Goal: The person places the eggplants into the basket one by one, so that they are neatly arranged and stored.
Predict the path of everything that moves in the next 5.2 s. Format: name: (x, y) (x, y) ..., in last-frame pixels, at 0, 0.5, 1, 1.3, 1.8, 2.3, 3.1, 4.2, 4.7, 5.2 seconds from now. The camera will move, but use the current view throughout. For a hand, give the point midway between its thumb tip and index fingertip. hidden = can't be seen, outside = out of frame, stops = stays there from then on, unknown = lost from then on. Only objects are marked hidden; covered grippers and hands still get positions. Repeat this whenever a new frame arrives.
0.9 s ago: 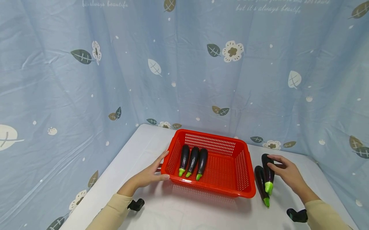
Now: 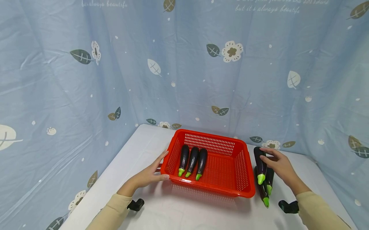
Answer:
dark purple eggplant with green stem: (261, 164) (255, 161) (249, 158) (244, 156) (237, 154) (231, 152) (221, 156) (214, 164) (209, 166) (209, 165)
right hand: (261, 153) (256, 150) (249, 147) (245, 145) (237, 143) (231, 141) (219, 146) (211, 154) stops

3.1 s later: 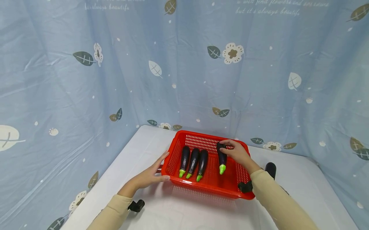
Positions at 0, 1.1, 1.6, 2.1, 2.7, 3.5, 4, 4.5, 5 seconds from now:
dark purple eggplant with green stem: (222, 157) (214, 165) (209, 167) stops
right hand: (220, 147) (211, 156) (209, 158) (211, 158) (214, 153) (218, 152) (222, 149) (229, 146) (233, 145)

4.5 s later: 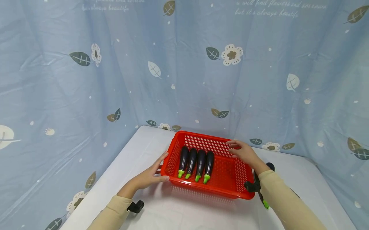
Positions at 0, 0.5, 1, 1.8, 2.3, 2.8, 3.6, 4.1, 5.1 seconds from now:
right hand: (227, 148) (232, 147) (238, 146) (247, 149) (253, 152) (257, 156) (266, 161) (270, 164) (270, 169)

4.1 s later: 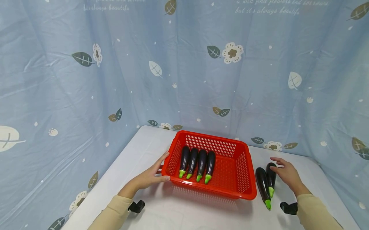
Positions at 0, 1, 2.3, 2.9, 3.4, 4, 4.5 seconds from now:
right hand: (273, 164) (272, 168) (275, 171) (276, 171) (276, 168) (274, 166) (273, 164)

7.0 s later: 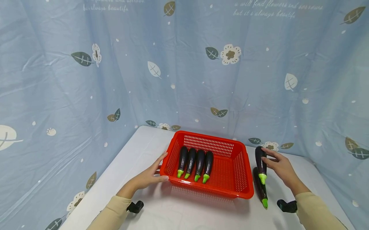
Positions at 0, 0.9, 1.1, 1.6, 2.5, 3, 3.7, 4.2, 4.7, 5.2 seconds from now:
dark purple eggplant with green stem: (261, 164) (252, 158) (249, 157) (243, 155) (234, 153) (228, 156) (222, 159) (220, 161) (219, 164) (218, 168)
right hand: (263, 154) (253, 148) (250, 147) (244, 145) (233, 143) (227, 145) (220, 149) (218, 152) (216, 156) (215, 159)

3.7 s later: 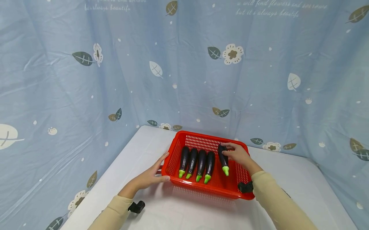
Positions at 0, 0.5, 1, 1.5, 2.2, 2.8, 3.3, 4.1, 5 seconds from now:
dark purple eggplant with green stem: (224, 159) (222, 161) (221, 165) (219, 168) stops
right hand: (222, 150) (219, 152) (218, 156) (217, 160) (218, 159) (221, 155) (224, 154) (232, 149) (243, 149)

